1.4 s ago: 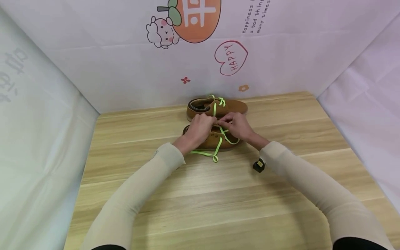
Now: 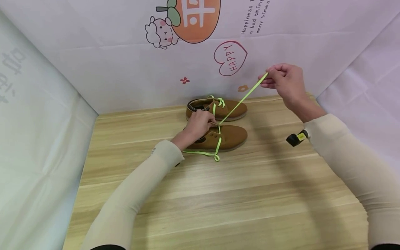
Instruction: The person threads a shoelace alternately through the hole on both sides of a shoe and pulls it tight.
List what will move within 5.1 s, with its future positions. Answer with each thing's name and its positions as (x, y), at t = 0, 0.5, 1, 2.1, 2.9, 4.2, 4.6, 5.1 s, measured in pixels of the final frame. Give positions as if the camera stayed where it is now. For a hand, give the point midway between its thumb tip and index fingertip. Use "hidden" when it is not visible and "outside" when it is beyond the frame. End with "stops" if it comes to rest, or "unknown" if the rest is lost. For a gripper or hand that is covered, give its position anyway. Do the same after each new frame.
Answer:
neon green shoelace: (221, 125) (224, 120) (230, 115) (232, 114) (232, 118) (226, 123) (227, 125) (223, 135)
left hand: (219, 124) (219, 124) (220, 125) (219, 124) (219, 124) (218, 137) stops
right hand: (270, 70) (286, 61) (298, 56) (303, 56) (289, 64) (251, 104) (243, 118) (231, 134)

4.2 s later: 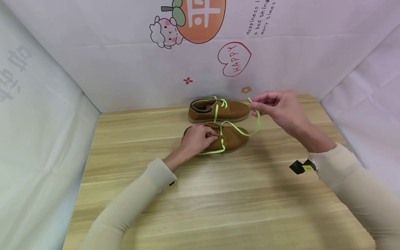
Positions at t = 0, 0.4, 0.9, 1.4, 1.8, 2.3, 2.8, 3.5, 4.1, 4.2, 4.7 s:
neon green shoelace: (229, 124) (230, 126) (226, 136) (226, 142) (225, 144) (224, 147) stops
right hand: (255, 106) (246, 119) (234, 135) (227, 142) (225, 143) (224, 142) (223, 137) (220, 139) (221, 136) stops

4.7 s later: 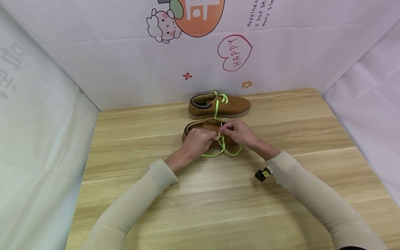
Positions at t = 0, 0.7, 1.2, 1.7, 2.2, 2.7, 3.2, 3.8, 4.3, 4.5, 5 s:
neon green shoelace: (224, 144) (223, 140) (222, 137) (222, 135) (223, 135) (222, 135) (224, 136) (202, 147) (221, 135) stops
left hand: (217, 139) (219, 139) (219, 138) (219, 138) (219, 136) (218, 137) (219, 137) (201, 122) (207, 116) (211, 116) (215, 123)
right hand: (225, 133) (224, 123) (224, 110) (216, 102) (211, 101) (205, 103) (197, 109) (185, 137) (178, 164) (179, 160) (182, 150)

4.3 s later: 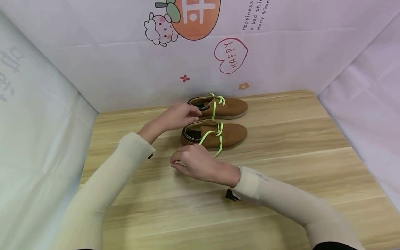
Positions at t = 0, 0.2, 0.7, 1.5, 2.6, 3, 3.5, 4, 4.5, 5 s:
neon green shoelace: (217, 136) (216, 136) (217, 137) (216, 136) (213, 140) (210, 144) (211, 148) (214, 151) stops
left hand: (204, 117) (208, 118) (213, 124) stops
right hand: (176, 164) (176, 160) (179, 152) (191, 156) (183, 160) (178, 174) (189, 193) (205, 202) (216, 186) (226, 177)

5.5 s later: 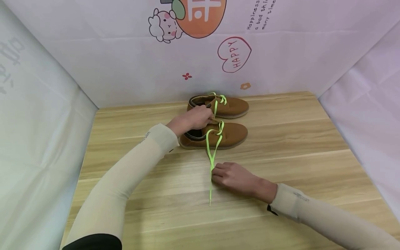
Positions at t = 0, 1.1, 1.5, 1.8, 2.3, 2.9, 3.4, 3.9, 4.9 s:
neon green shoelace: (213, 150) (214, 149) (214, 147) (213, 146) (213, 147) (213, 148) (214, 147) (216, 142) (217, 135)
right hand: (220, 177) (217, 173) (203, 174) (198, 177) (203, 182) (214, 196) (212, 198) (219, 173) (233, 118)

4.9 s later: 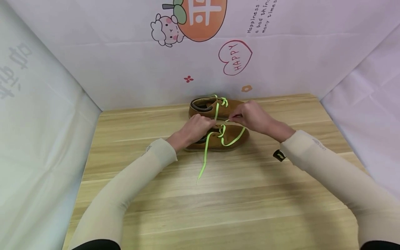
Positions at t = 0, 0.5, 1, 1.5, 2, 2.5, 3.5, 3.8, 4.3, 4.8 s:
right hand: (234, 120) (228, 122) (227, 123) (223, 124) (223, 120) (223, 121) (219, 124) (221, 120) (222, 121) (225, 119)

